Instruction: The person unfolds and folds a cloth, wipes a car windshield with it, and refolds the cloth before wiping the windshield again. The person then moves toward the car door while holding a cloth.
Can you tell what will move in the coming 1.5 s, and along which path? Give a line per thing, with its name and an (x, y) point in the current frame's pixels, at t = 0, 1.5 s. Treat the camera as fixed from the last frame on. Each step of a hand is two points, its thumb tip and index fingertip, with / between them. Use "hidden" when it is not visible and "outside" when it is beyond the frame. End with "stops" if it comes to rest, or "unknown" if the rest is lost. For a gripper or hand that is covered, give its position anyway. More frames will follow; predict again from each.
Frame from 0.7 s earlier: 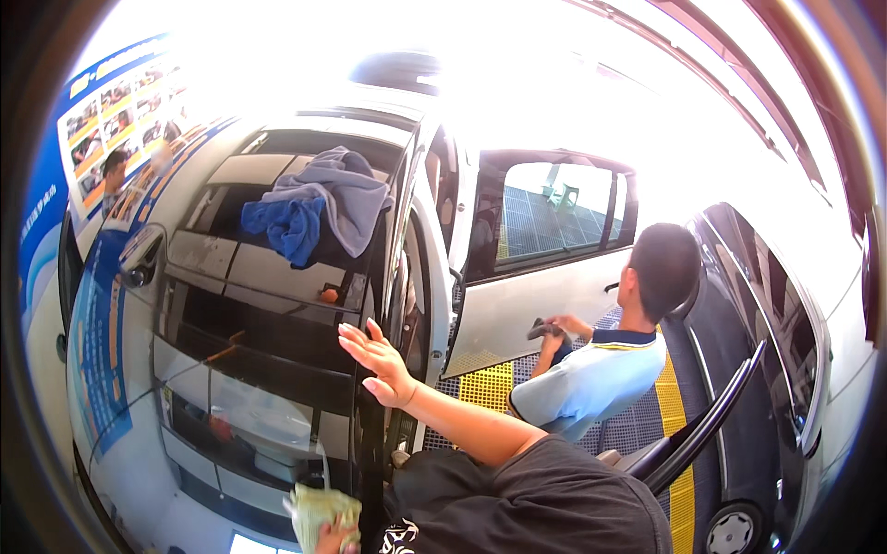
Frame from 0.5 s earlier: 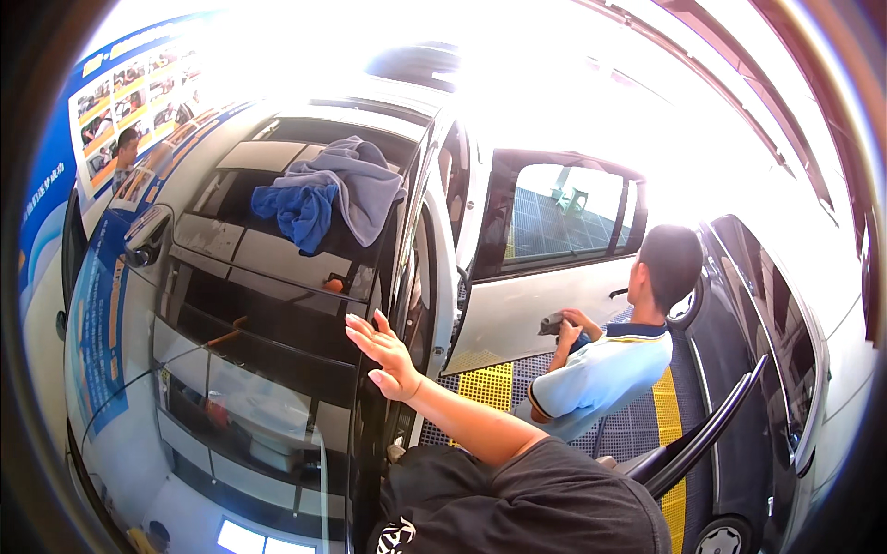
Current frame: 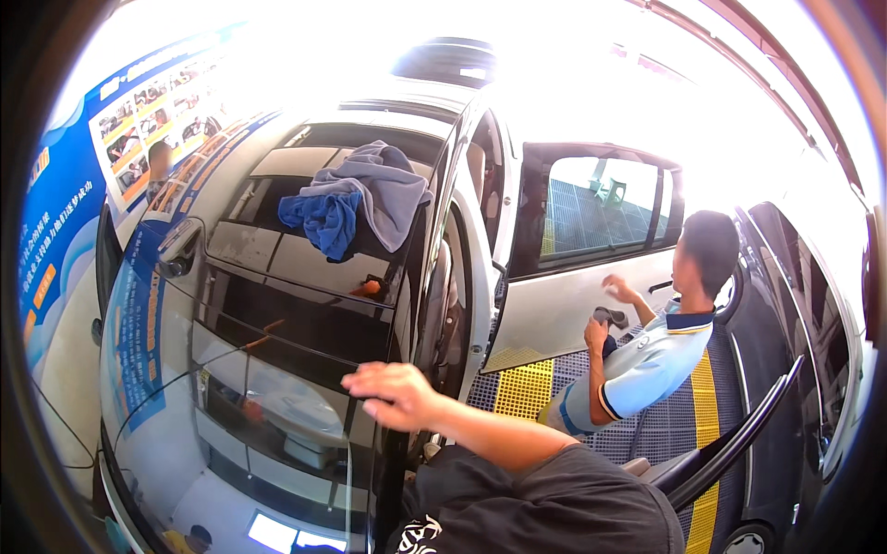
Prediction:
bunch of blue and gray towels: (355, 199) (381, 193)
left hand: (251, 540)/(254, 514) (371, 198)/(347, 179)
right hand: (371, 411)/(351, 388) (586, 495)/(594, 497)

